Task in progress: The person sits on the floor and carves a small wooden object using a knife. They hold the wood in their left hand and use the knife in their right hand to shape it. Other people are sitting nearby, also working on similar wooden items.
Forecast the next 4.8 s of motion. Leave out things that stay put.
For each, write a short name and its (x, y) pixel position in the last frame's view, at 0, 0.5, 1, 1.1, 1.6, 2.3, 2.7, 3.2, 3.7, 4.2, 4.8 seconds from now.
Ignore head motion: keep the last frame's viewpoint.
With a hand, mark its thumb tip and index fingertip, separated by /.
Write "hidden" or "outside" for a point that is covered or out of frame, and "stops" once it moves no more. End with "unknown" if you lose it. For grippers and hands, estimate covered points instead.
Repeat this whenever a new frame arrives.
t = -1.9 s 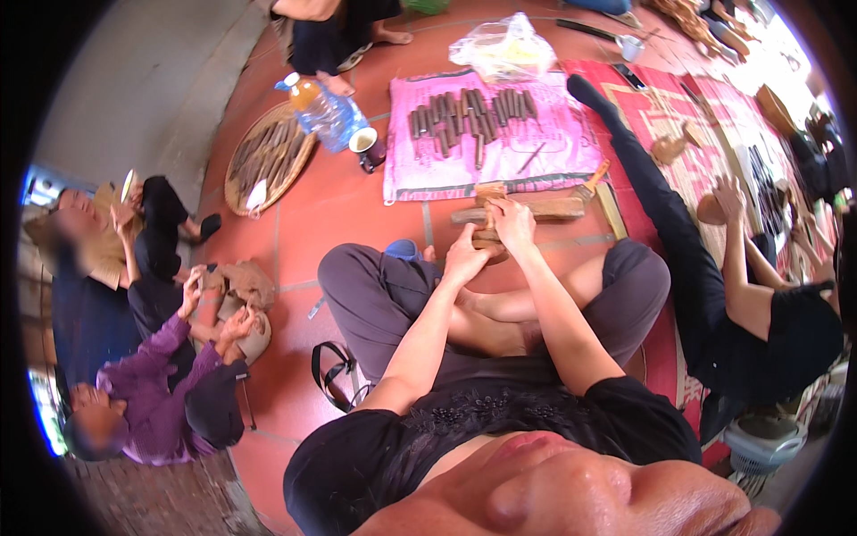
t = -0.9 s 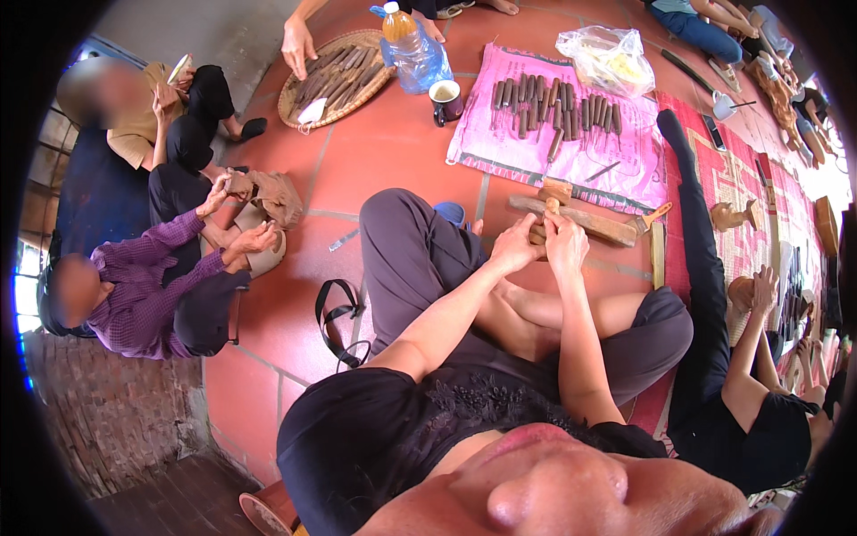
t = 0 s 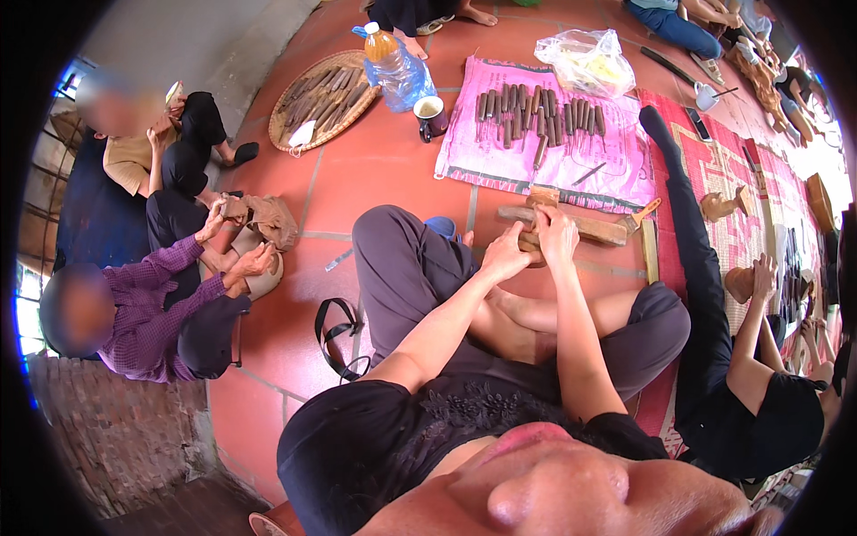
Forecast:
right hand: (540, 213)/(540, 209) (538, 214)/(541, 210) (538, 226)/(540, 219) (537, 229)/(539, 223) (539, 220)/(541, 213) (535, 229)/(537, 222) (534, 226)/(535, 220) (553, 217)/(553, 210) (546, 219)/(547, 212) (547, 223)/(547, 215) (541, 235)/(542, 226)

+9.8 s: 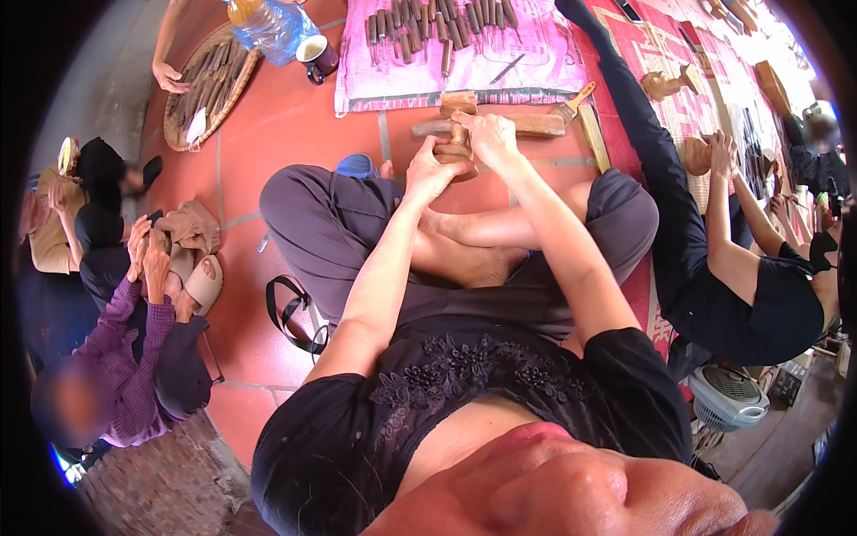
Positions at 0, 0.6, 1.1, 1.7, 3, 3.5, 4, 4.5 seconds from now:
left hand: (471, 167)/(448, 146) (474, 170)/(450, 148) (475, 168)/(450, 147) (473, 169)/(448, 148) (463, 159)/(447, 140) (457, 159)/(446, 137) stops
right hand: (468, 128)/(457, 120) (470, 140)/(460, 131) (471, 133)/(461, 121) (473, 145)/(462, 131) (486, 116)/(479, 108) (467, 133)/(462, 121) (467, 123)/(461, 112) (466, 139)/(460, 126)

